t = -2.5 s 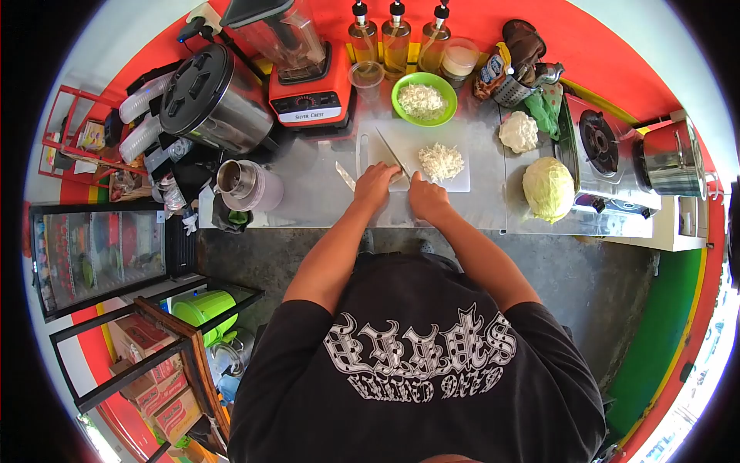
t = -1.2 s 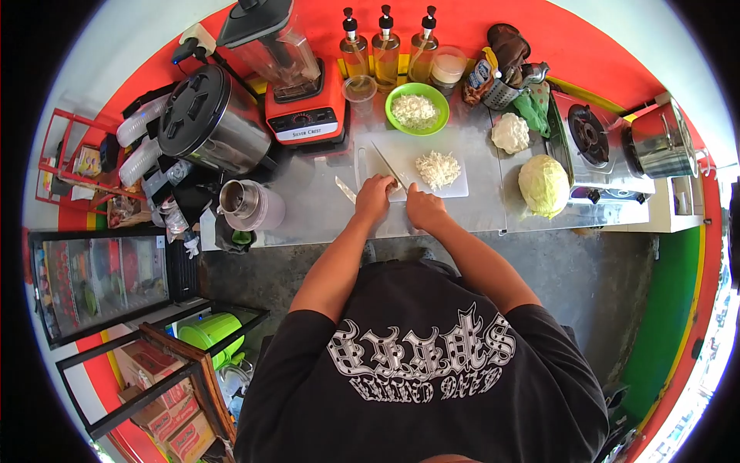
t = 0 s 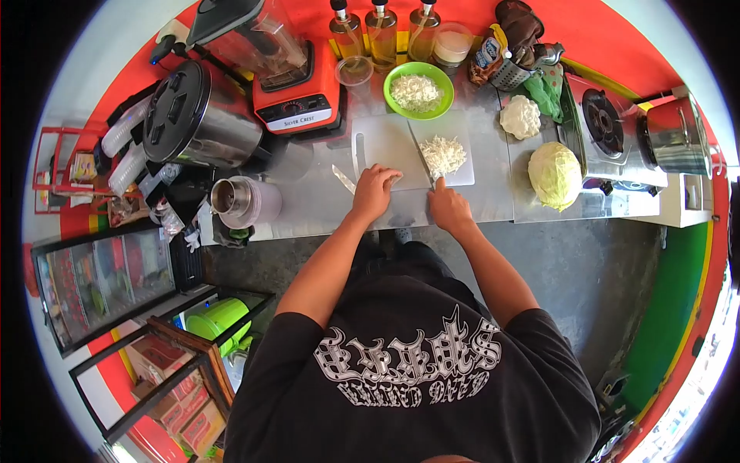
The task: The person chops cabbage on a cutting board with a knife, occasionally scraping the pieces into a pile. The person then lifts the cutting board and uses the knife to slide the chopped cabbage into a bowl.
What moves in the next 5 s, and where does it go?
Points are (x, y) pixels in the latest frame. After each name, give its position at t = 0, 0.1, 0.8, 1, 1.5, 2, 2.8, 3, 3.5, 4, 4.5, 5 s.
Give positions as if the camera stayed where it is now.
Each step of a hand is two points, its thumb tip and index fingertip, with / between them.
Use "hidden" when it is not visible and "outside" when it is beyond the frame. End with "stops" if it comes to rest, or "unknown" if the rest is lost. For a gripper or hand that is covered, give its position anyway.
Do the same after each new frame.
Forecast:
kitchen knife: (423, 160) (425, 158) (407, 171) (405, 170) (401, 166) (398, 164) (395, 165) (397, 171) (396, 168) stops
right hand: (431, 191)/(441, 188) (432, 190)/(443, 187) (423, 202)/(430, 196) (423, 198)/(425, 191) (419, 195)/(422, 186) (416, 193)/(420, 186) (415, 191)/(416, 186) (417, 202)/(419, 197) (414, 198)/(418, 190) stops

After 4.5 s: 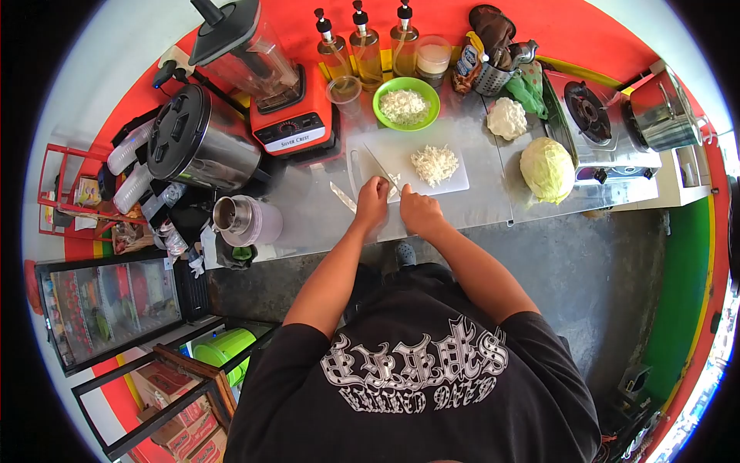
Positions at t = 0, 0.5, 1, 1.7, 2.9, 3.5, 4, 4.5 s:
kitchen knife: (388, 176) (387, 176) (387, 178) (386, 180) (407, 177) (395, 181) stops
right hand: (408, 201)/(411, 192) (409, 202)/(411, 195) (407, 204)/(410, 192) (407, 205)/(409, 195) (419, 204)/(427, 197) (407, 206)/(417, 203) (412, 200)/(415, 194) (411, 204)/(413, 195)

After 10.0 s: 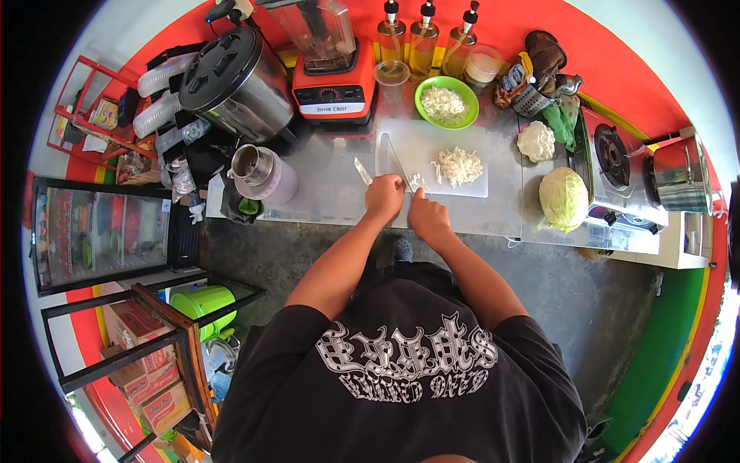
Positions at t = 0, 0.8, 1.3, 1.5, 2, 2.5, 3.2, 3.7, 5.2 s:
kitchen knife: (404, 172) (402, 174) (403, 174) (401, 174) (401, 175) (401, 174) (413, 182) (429, 178) (450, 187)
left hand: (402, 181)/(401, 182) (402, 182)/(400, 186) (403, 188)/(402, 190) (403, 188)/(401, 190) (403, 186)/(401, 188) (402, 187)/(400, 187) (370, 187)/(373, 173) (362, 177)/(360, 156) (413, 174)/(416, 173)
right hand: (418, 207)/(422, 197) (418, 207)/(422, 201) (416, 204)/(420, 197) (417, 207)/(421, 201) (416, 209)/(420, 203) (414, 206)/(418, 199) (427, 210)/(436, 203) (441, 207)/(449, 201) (460, 216)/(467, 211)

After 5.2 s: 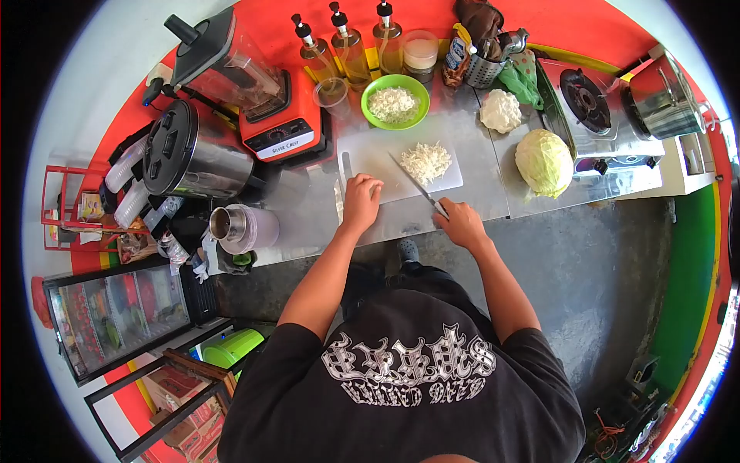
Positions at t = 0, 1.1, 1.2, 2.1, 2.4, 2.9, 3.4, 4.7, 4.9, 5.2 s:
kitchen knife: (420, 188) (407, 183) (405, 179) (405, 186) (404, 188) (400, 185) (397, 184) (390, 177) stops
pale cabbage strip: (341, 201) (378, 185) (383, 182) (390, 182) stops
right hand: (437, 214)/(444, 207) (424, 208)/(430, 198) (420, 207)/(428, 198) (419, 209)/(428, 201) (421, 214)/(432, 210) (418, 210)/(424, 204) (410, 206)/(420, 200) (411, 198)/(413, 194) (410, 202)/(414, 200) (410, 204)/(414, 200)

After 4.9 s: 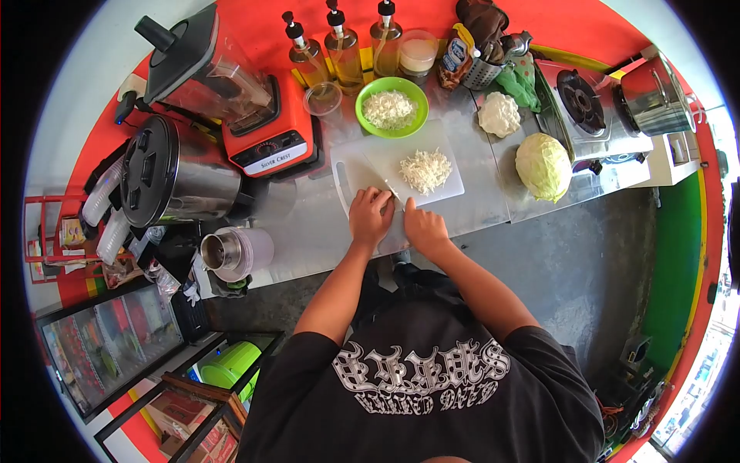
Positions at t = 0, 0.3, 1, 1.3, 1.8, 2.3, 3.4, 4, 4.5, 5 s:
left hand: (391, 197)/(390, 193) (390, 197)/(390, 193) (391, 200)/(389, 198) (389, 199)/(388, 197) (388, 200)/(387, 197) (386, 200)/(385, 200) (381, 201)/(382, 197) (382, 203)/(383, 199) stops
right hand: (412, 213)/(415, 210) (413, 215)/(415, 211) (410, 211)/(412, 205) (407, 209)/(409, 204) (406, 214)/(409, 209) (409, 219)/(410, 211) (405, 220)/(407, 212) (401, 214)/(403, 207) (401, 220)/(403, 213) (398, 217)/(400, 208)

